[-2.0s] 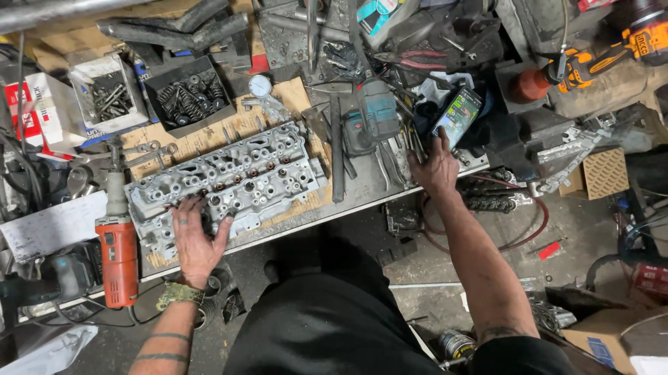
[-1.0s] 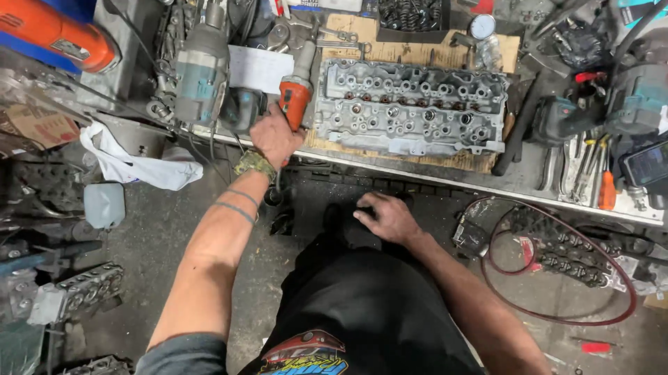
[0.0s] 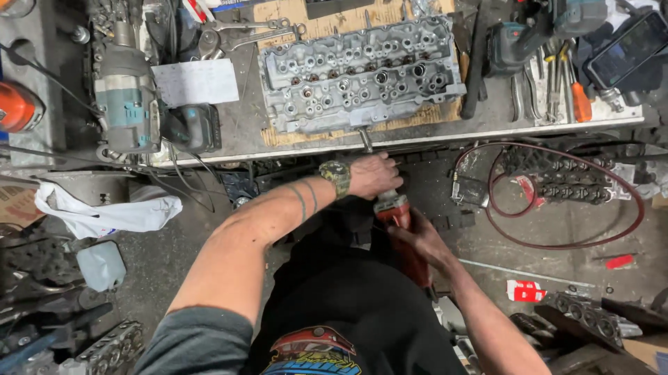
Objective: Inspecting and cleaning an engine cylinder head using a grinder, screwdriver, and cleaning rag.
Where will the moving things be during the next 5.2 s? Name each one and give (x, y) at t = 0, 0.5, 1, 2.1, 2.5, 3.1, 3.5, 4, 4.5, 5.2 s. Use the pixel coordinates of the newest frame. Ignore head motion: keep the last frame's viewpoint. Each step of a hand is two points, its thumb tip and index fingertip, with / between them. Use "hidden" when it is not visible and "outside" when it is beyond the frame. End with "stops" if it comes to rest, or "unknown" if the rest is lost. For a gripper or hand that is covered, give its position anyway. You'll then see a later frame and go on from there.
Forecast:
orange straight die grinder: (395, 216) (382, 208) (382, 204) (423, 151) (429, 156) (397, 198) (363, 199) (340, 174) (345, 173) (371, 191)
left hand: (371, 190)/(390, 182) (377, 179)/(380, 176) (365, 179)/(381, 174) (394, 143)/(405, 136) (395, 148)/(403, 142) (391, 181)/(393, 179) (378, 183)/(373, 181) (367, 164)/(360, 157) (367, 159)/(361, 153) (359, 177)/(372, 171)
right hand: (380, 231)/(393, 215) (373, 211)/(382, 210) (370, 208)/(384, 203) (421, 175)/(434, 158) (424, 177)/(432, 163) (386, 215)/(408, 210) (347, 207)/(362, 213) (328, 167)/(342, 179) (328, 168)/(349, 179) (353, 198)/(379, 197)

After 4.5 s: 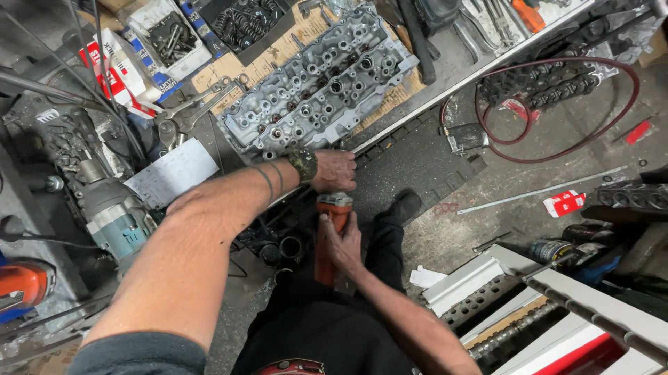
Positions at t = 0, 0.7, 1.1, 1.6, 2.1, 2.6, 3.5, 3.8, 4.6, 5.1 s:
orange straight die grinder: (334, 211) (367, 219) (380, 219) (383, 209) (415, 210) (411, 179) (494, 105) (489, 100) (465, 98) (384, 122)
left hand: (350, 185)/(342, 182) (351, 202)/(360, 192) (368, 201)/(369, 196) (367, 193)/(368, 187) (391, 200)/(394, 195) (384, 154)/(388, 150) (452, 86)/(450, 83) (443, 92)/(448, 72) (416, 93)/(417, 78) (349, 130)/(345, 114)
right hand: (317, 213)/(342, 210) (352, 230)/(376, 216) (374, 232)/(389, 223) (379, 226)/(397, 215) (418, 232)/(418, 210) (416, 195)/(416, 179) (498, 93)/(486, 101) (495, 81)/(478, 88) (477, 90)/(470, 85) (371, 126)/(366, 111)

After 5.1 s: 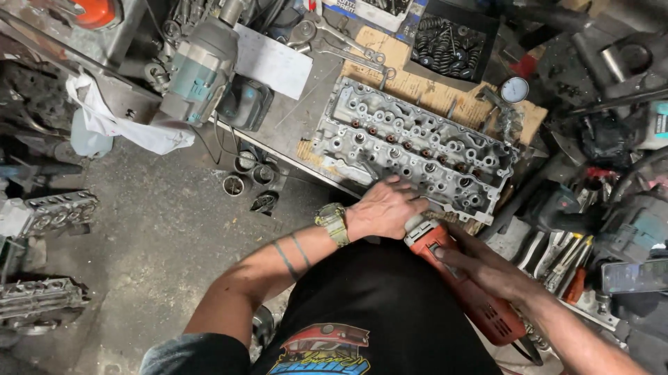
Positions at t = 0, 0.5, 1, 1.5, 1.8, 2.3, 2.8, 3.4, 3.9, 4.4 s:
orange straight die grinder: (434, 245) (412, 215) (277, 94) (293, 106) (275, 104) stops
left hand: (410, 218)/(422, 207) (377, 189)/(383, 156) (298, 101)/(268, 86) (306, 121)/(280, 99) (392, 134)/(393, 105) (486, 133)/(494, 118) (492, 236)/(497, 227) (509, 237)/(509, 225) (510, 235)/(513, 216) (499, 227)/(501, 214)
right hand: (425, 254)/(436, 224) (413, 233)/(424, 187) (326, 192)/(324, 159) (395, 192)/(389, 180) (409, 182)/(418, 158) (486, 229)/(494, 219) (551, 305)/(564, 308) (605, 320)/(650, 331) (617, 322)/(659, 335) (552, 291)/(559, 289)

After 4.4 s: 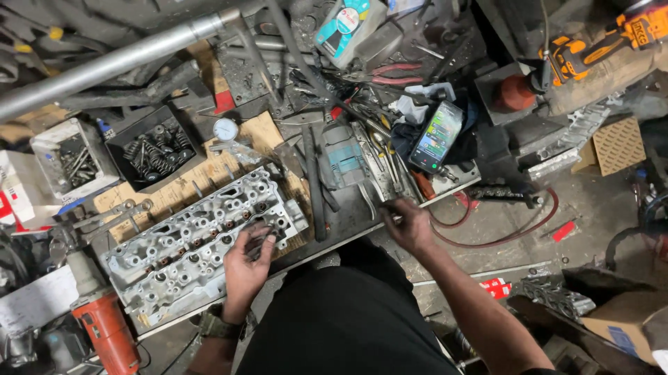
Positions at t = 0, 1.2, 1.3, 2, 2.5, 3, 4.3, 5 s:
small clear plastic bag: (245, 154) (245, 154) (245, 154) (245, 154) (245, 154) (245, 154) (278, 135) (265, 122)
left hand: (275, 238)/(267, 228) (162, 276)/(123, 267) (163, 273)/(122, 265) (187, 257)/(156, 243) (194, 259)/(167, 246) (195, 256)/(171, 242) (202, 255)/(180, 240) (142, 249)/(120, 245)
right hand: (380, 213)/(383, 206) (239, 272)/(244, 257) (243, 269)/(248, 255) (324, 225)/(324, 217) (403, 188)/(398, 180) (396, 187)/(404, 180) (290, 131)/(293, 129) (219, 203)/(235, 183)

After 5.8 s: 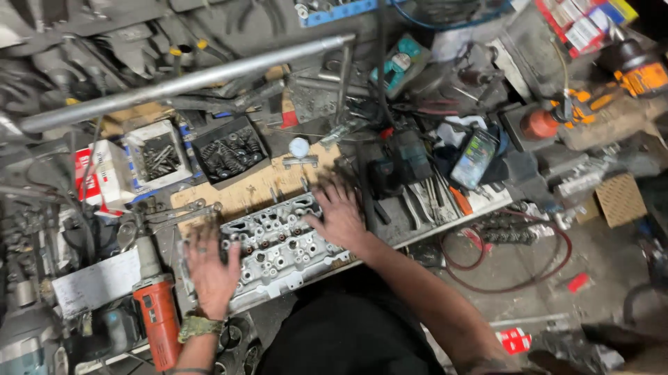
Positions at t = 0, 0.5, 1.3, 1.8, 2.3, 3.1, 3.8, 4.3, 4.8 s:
left hand: (238, 241)/(215, 224) (272, 249)/(239, 233) (233, 271)/(218, 256) (196, 315)/(171, 301) (226, 289)/(194, 273) (220, 249)/(221, 242) (222, 245)/(222, 246) (217, 246)/(217, 246) (217, 243)/(217, 247)
right hand: (302, 216)/(314, 185) (312, 242)/(312, 201) (308, 251)/(302, 221) (220, 287)/(205, 253) (241, 273)/(229, 241) (239, 233)/(233, 235) (247, 227)/(244, 232) (239, 229)/(235, 234) (247, 228)/(242, 232)

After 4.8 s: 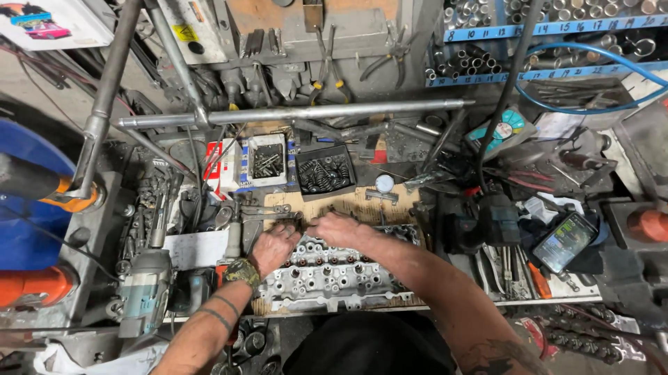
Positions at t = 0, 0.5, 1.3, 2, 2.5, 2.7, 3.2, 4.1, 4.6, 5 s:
black smartphone: (565, 242) (565, 242) (565, 242) (565, 242) (565, 242) (565, 242) (565, 242) (609, 240) (636, 264) (622, 252)
dark blue cleaning rag: (538, 234) (538, 234) (538, 234) (538, 234) (538, 234) (538, 234) (538, 234) (538, 234) (564, 249) (557, 281)
left hand: (294, 237)/(293, 241) (292, 238)/(293, 240) (283, 242)/(284, 240) (284, 239)/(287, 237) (280, 243)/(284, 236) (283, 242)/(284, 233) (361, 253)/(361, 231) (556, 283)/(570, 263) (565, 249)/(561, 240) (599, 247)/(589, 248)
right hand: (321, 234)/(315, 237) (321, 234)/(316, 237) (325, 237)/(320, 237) (326, 237)/(327, 239) (323, 240)/(325, 238) (327, 236)/(330, 232) (393, 234)/(398, 225) (562, 244)/(630, 249) (592, 283)/(651, 260) (583, 273)/(638, 246)

